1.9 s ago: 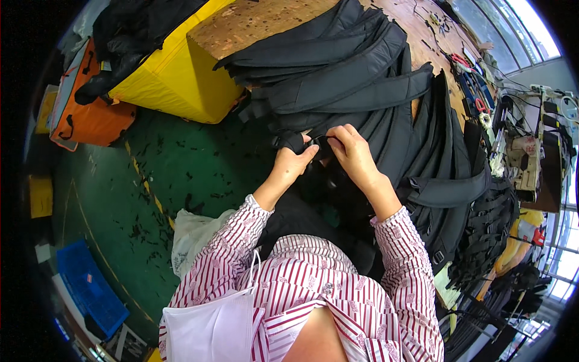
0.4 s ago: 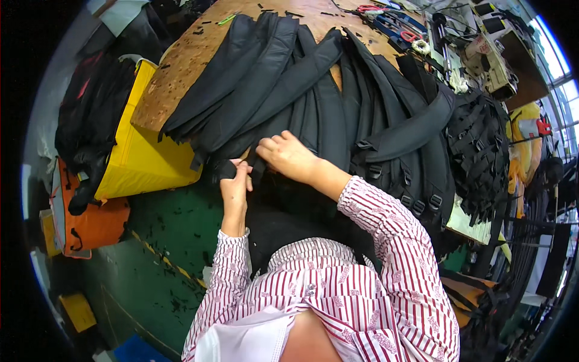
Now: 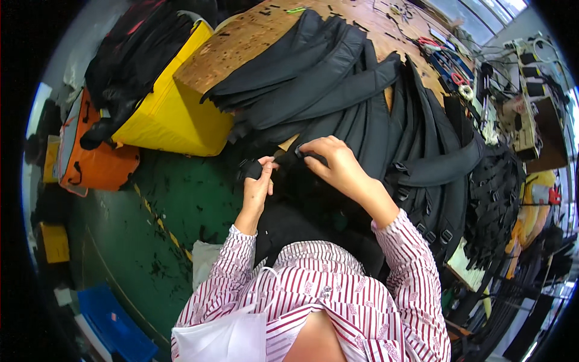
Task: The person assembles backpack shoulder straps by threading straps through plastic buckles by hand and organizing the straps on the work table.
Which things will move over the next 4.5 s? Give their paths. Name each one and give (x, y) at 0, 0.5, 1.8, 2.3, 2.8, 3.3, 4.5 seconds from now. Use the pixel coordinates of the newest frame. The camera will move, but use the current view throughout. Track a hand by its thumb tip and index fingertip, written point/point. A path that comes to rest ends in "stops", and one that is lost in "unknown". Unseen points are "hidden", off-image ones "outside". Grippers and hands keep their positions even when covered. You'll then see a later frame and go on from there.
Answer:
bunch of short black webbing with buckles: (251, 169) (279, 168) (287, 173) (287, 172) (288, 181) (296, 189) (302, 199)
bunch of black padded shoulder straps: (324, 91) (324, 91) (319, 81) (391, 120) (392, 136) (401, 149) (391, 154)
black plastic buckle: (298, 152) (311, 154) stops
left hand: (269, 160)/(272, 157) (300, 166)/(300, 154) (308, 173)/(310, 159) (304, 173)/(306, 175) (313, 179)/(313, 165) (320, 192)/(321, 180) (322, 206)/(327, 201)
right hand: (309, 160)/(302, 147) outside (321, 80)/(325, 87) (416, 101)/(406, 92) (394, 136)/(390, 134) (416, 157)/(430, 150) (384, 181)/(385, 162)

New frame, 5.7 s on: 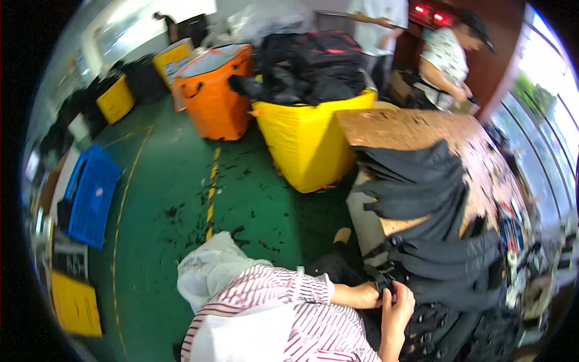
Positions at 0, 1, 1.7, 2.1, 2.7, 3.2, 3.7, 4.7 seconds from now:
bunch of short black webbing with buckles: (381, 281) (375, 268) (381, 279) (374, 266) (369, 263) (372, 263) (357, 236) (373, 259)
black plastic buckle: hidden hidden hidden (388, 289) (382, 286) (383, 295) (390, 290) (390, 274)
left hand: (384, 299)/(389, 294) (385, 278)/(400, 275) (380, 302)/(388, 288) (392, 276)/(393, 281) (387, 268)/(383, 274) (385, 264)/(383, 274) (375, 243)/(378, 251) (388, 268)/(384, 274)
right hand: (386, 291)/(396, 282) (395, 291)/(404, 285) (385, 289)/(400, 280) (378, 293)/(395, 283) (375, 292)/(389, 285) (376, 295)/(391, 288) (384, 296)/(398, 285) (405, 286)/(404, 282)

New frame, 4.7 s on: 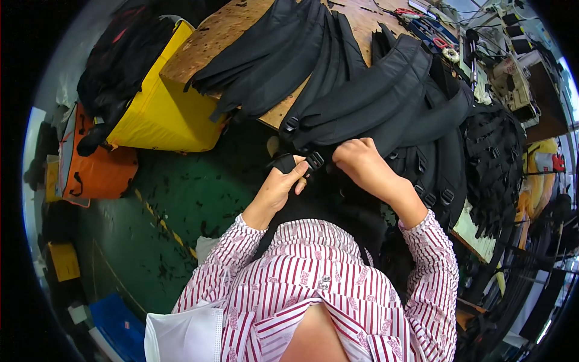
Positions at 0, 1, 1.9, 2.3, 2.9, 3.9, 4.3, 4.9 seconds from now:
bunch of short black webbing with buckles: (284, 163) (302, 149) (309, 148) (315, 153) (316, 148) (316, 151) (297, 146) (299, 155)
black plastic buckle: (315, 161) (335, 146) (345, 149) (342, 156) (354, 151) (347, 158) (354, 156) (356, 159)
left hand: (306, 158)/(311, 165) (325, 143)/(333, 148) (331, 142)/(336, 153) (338, 149)/(339, 159) (345, 146)/(343, 153) (339, 152)/(342, 154) (323, 147)/(323, 148) (326, 156)/(325, 150)
right hand: (342, 160)/(338, 157) (349, 128)/(346, 133) (349, 137)/(347, 143) (345, 130)/(341, 137) (368, 144)/(367, 140) (358, 168)/(349, 150) (359, 164)/(356, 144) (428, 120)/(441, 110)

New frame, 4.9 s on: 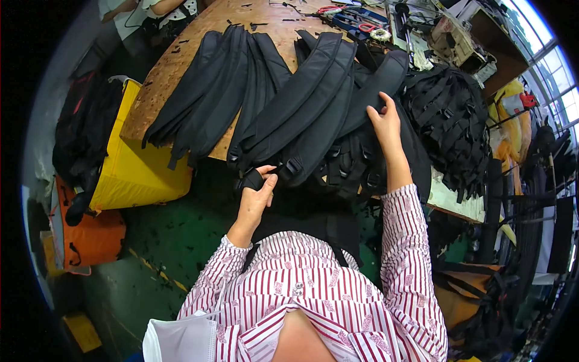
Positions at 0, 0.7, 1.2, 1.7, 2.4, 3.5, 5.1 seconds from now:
bunch of short black webbing with buckles: (252, 179) (254, 181) (246, 189) (243, 193) (234, 194) (241, 202) (231, 198)
black padded shoulder strap: (371, 98) (371, 91) (359, 89) stops
left hand: (275, 173)/(275, 167) (275, 173)/(278, 168) (270, 182)/(269, 169) (254, 184)/(269, 175) (246, 178)/(269, 178) (269, 196)/(270, 190) (250, 192)/(257, 182)
right hand: (369, 106)/(381, 93) (379, 94)/(383, 76) (271, 178)/(250, 161) (359, 280)/(361, 267) (400, 262)/(408, 260) (250, 199)/(239, 173) (249, 203)/(234, 185)

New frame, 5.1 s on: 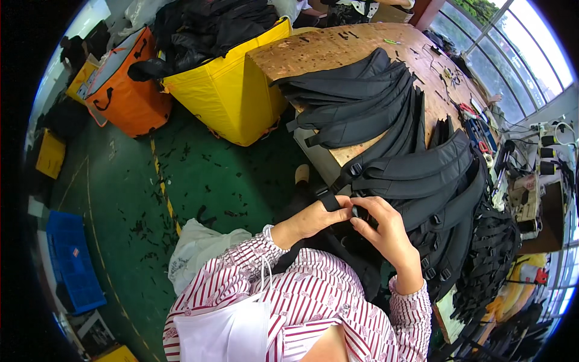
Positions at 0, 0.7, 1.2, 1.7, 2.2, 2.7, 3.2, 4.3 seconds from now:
bunch of short black webbing with buckles: (327, 199) (335, 205) (319, 194) (318, 195) (325, 184) (339, 183) (344, 188) (353, 189)
black plastic buckle: (356, 212) (354, 204) (352, 199) (351, 199) (357, 188) (370, 186) (372, 194) (381, 201)
left hand: (350, 209)/(357, 204) (358, 214)/(364, 213) (346, 201)/(343, 204) (345, 201)/(342, 204) (351, 186)/(354, 188) (364, 184)/(367, 186) (366, 190)/(368, 197) (378, 197)/(373, 200)
right hand: (355, 220)/(356, 198) (362, 227)/(358, 203) (409, 185)/(411, 178) (365, 184)/(366, 179) (381, 180)/(378, 183) (385, 180)/(380, 182) (382, 179)/(376, 189) (392, 201)/(393, 196)

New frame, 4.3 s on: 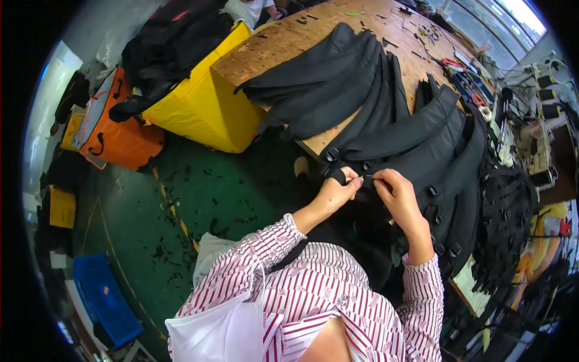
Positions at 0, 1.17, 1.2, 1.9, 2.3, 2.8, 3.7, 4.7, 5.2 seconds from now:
bunch of short black webbing with buckles: (336, 175) (329, 176) (330, 176) (333, 173) (337, 173) (321, 170) (324, 170) (321, 197) (329, 187)
left hand: (364, 178)/(360, 181) (360, 177)/(356, 178) (360, 178)/(356, 178) (356, 170)/(358, 177) (359, 176)/(363, 177) (345, 170)/(344, 170) (347, 201)/(348, 188) (344, 203)/(351, 191) (328, 177)/(332, 188)
right hand: (378, 180)/(379, 174) (374, 175)/(376, 169) (372, 174)/(375, 169) (372, 180)/(372, 171) (373, 187)/(369, 175) (374, 191)/(374, 171) (332, 185)/(334, 171) (343, 204)/(346, 180) (343, 198)/(351, 179)

